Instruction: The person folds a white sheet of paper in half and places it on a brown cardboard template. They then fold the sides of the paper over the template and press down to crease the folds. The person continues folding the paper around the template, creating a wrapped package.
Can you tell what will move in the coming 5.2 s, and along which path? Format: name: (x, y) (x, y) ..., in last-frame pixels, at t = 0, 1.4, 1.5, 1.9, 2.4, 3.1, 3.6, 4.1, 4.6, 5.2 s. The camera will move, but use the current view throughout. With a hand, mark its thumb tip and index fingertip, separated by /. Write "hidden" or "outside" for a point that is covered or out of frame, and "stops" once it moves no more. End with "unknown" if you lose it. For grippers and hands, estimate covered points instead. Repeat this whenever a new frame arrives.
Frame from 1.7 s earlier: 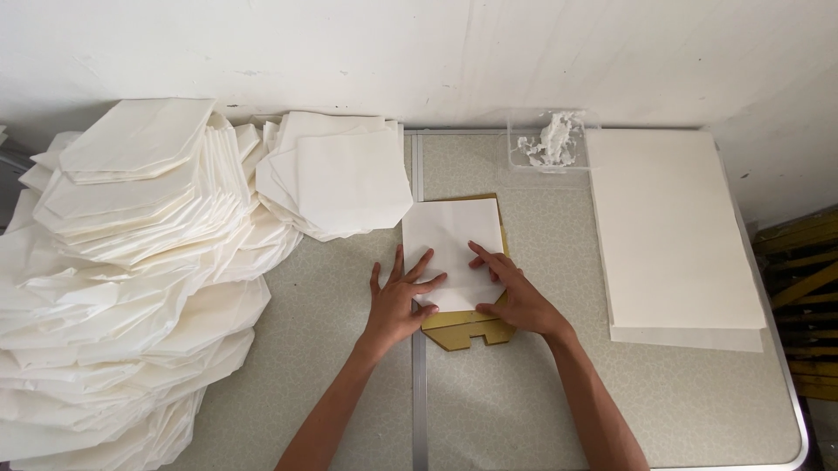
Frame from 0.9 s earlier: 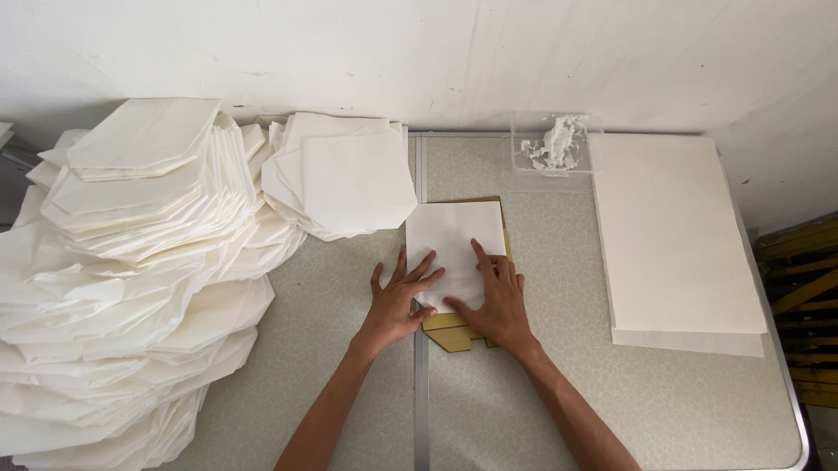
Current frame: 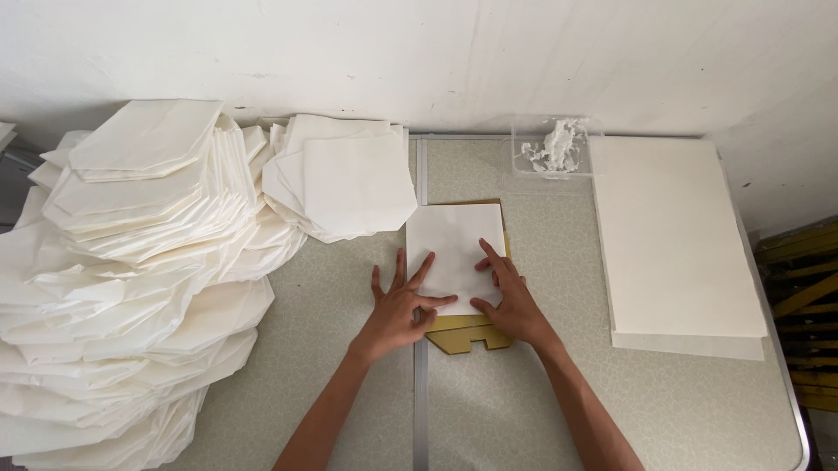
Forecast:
folded white paper bag: (457, 259) (456, 255) (457, 254) (459, 249) (468, 257) (429, 222) (333, 163) (347, 156) stops
brown cardboard template: (465, 281) (465, 281) (465, 281) (465, 281) (465, 281) (465, 281) (465, 281) (465, 281) (465, 281) (479, 267)
left hand: (436, 315)/(455, 303) (457, 313)/(457, 293) (455, 310)/(458, 294) (461, 315)/(457, 280) (442, 305)/(458, 290) (439, 291)/(426, 255) (436, 291)/(427, 264) (451, 299)/(450, 268) (477, 341)/(483, 291) (452, 324)/(490, 311)
right hand: (478, 304)/(481, 243) (480, 314)/(472, 279) (478, 311)/(470, 283) (487, 290)/(477, 280) (467, 313)/(452, 300) (444, 251)/(428, 246) (334, 205)/(308, 176) (382, 198)/(364, 165) (588, 236)/(624, 200) (625, 254)/(647, 224)

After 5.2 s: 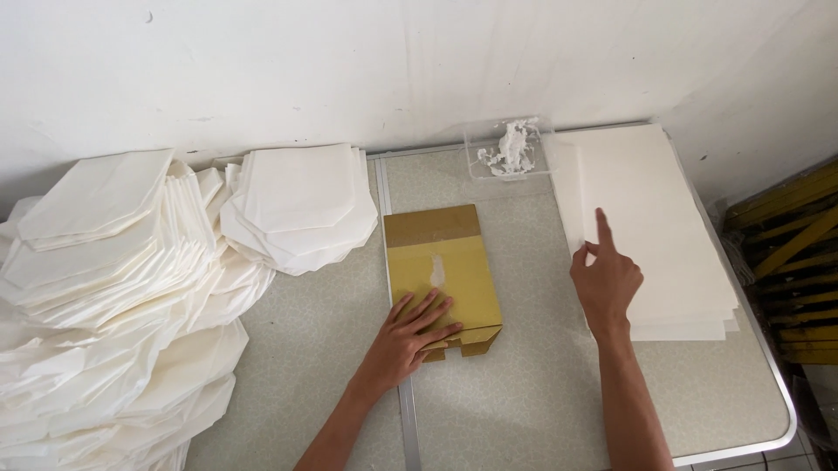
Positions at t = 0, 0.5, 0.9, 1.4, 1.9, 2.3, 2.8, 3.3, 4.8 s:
brown cardboard template: (441, 280) (430, 245) (354, 192) (433, 237) (443, 282) (465, 280) (454, 278) (463, 280) (451, 280)
white paper sheet: (635, 220) (573, 225) (447, 289) (445, 302) (451, 328) (468, 323) (459, 313) stops
left hand: (428, 339)/(461, 321) (425, 345)/(448, 317) (366, 321)/(391, 279) (444, 316)/(460, 294) (449, 358)/(457, 290) (414, 306)/(405, 276) (401, 282)/(402, 259) (411, 293)/(410, 263) (402, 288)/(404, 264)
right hand: (587, 245)/(603, 212) (522, 267)/(522, 234) (444, 343)/(416, 326) (506, 278)/(503, 230) (489, 277)/(507, 228) (509, 277)/(527, 222) (501, 285)/(514, 223) (505, 279)/(526, 230) (482, 284)/(508, 234)

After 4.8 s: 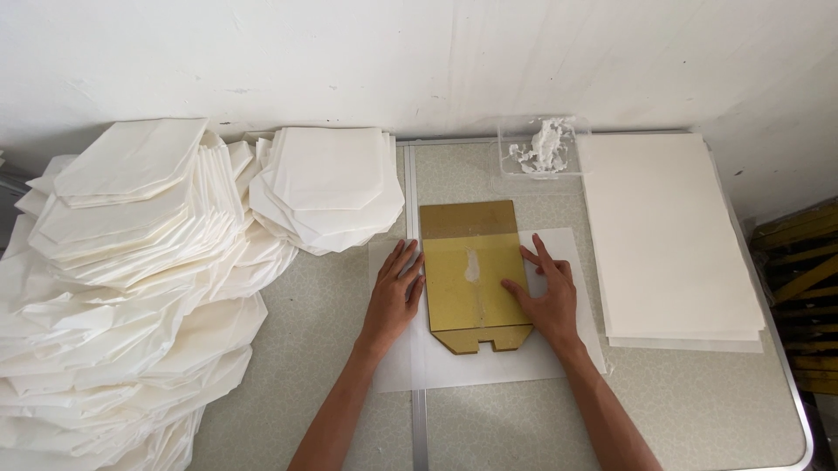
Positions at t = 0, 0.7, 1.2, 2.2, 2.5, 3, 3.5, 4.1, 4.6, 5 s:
white paper sheet: (482, 307) (482, 307) (483, 308) (465, 309) stops
left hand: (423, 278)/(426, 255) (423, 280)/(424, 254) (423, 285)/(424, 254) (423, 286)/(425, 254) (425, 291)/(426, 253) (427, 293)/(427, 253) (427, 295)/(427, 256) (502, 253)/(511, 244) stops
right hand: (503, 282)/(535, 234) (533, 266)/(558, 233) (552, 274)/(579, 218) (491, 286)/(490, 246) (482, 300)/(481, 255) (483, 321)/(484, 271) (490, 323)/(485, 278) (492, 322)/(523, 261) (519, 242)/(548, 192) (526, 300)/(547, 228)

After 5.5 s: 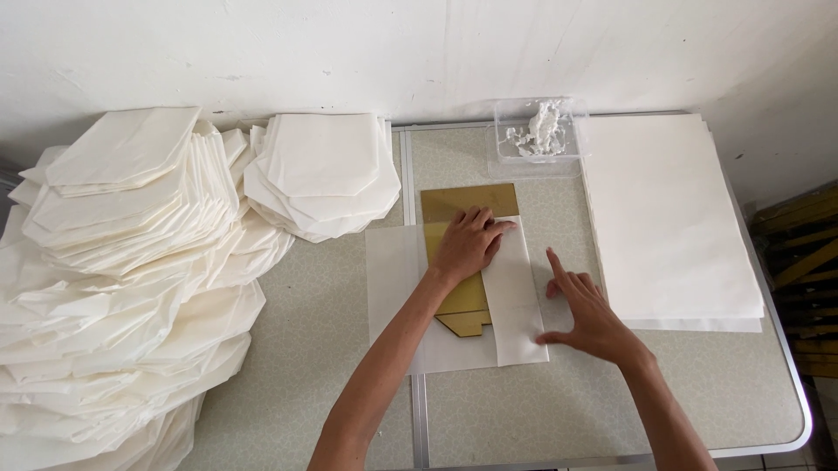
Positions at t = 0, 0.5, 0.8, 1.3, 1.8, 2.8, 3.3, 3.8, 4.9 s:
left hand: (501, 236)/(509, 228) (498, 273)/(496, 241) (496, 294)/(485, 248) (494, 293)/(486, 245) (497, 295)/(485, 246) (498, 295)/(481, 251) stops
right hand: (533, 349)/(549, 254) (544, 332)/(543, 276) (549, 196)/(549, 168) (540, 140)/(547, 141) (526, 181)/(516, 173) (499, 243)/(478, 222) (508, 247)/(483, 215) (511, 246)/(482, 236) (509, 247)/(480, 220)

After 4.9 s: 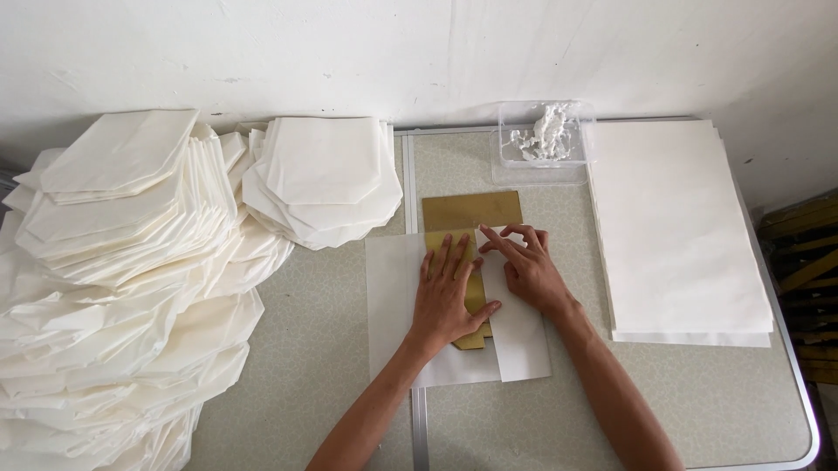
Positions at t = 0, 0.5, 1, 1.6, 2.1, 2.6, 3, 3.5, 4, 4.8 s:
left hand: (501, 307)/(481, 264) (499, 308)/(479, 265) (501, 308)/(473, 252) (501, 308)/(473, 250) (502, 308)/(474, 250) (501, 308)/(474, 250) (501, 307)/(472, 250) (502, 307)/(473, 250) (494, 302)/(466, 242) (494, 302)/(465, 243)
right hand: (511, 256)/(482, 229) (515, 257)/(483, 245) (514, 255)/(481, 237) (515, 259)/(482, 237) (512, 263)/(480, 238) (516, 263)/(485, 226) (516, 268)/(484, 240) (517, 268)/(487, 252) (508, 260)/(480, 262) (512, 275)/(480, 263)

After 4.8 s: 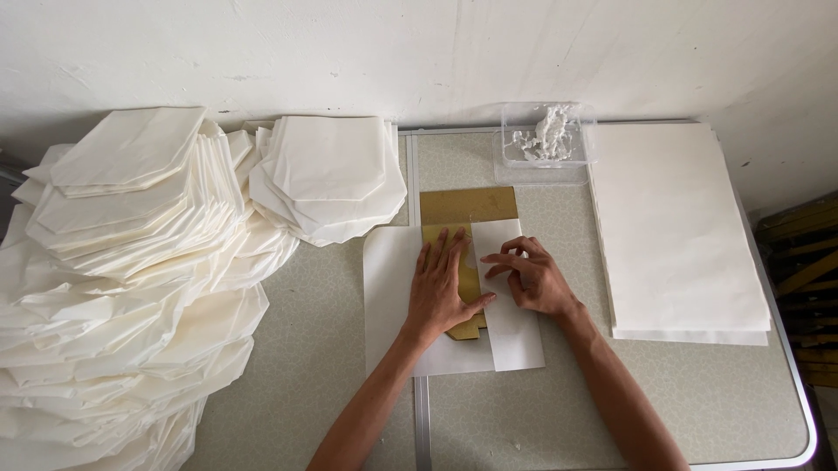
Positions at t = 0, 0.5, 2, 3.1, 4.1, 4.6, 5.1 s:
left hand: (496, 299)/(468, 241) (497, 300)/(469, 243) (503, 318)/(481, 251) stops
right hand: (514, 273)/(483, 260) (511, 269)/(483, 270) (515, 274)/(482, 280) (517, 284)/(488, 253) (520, 283)/(481, 271) (518, 284)/(481, 275) (529, 270)/(500, 247)

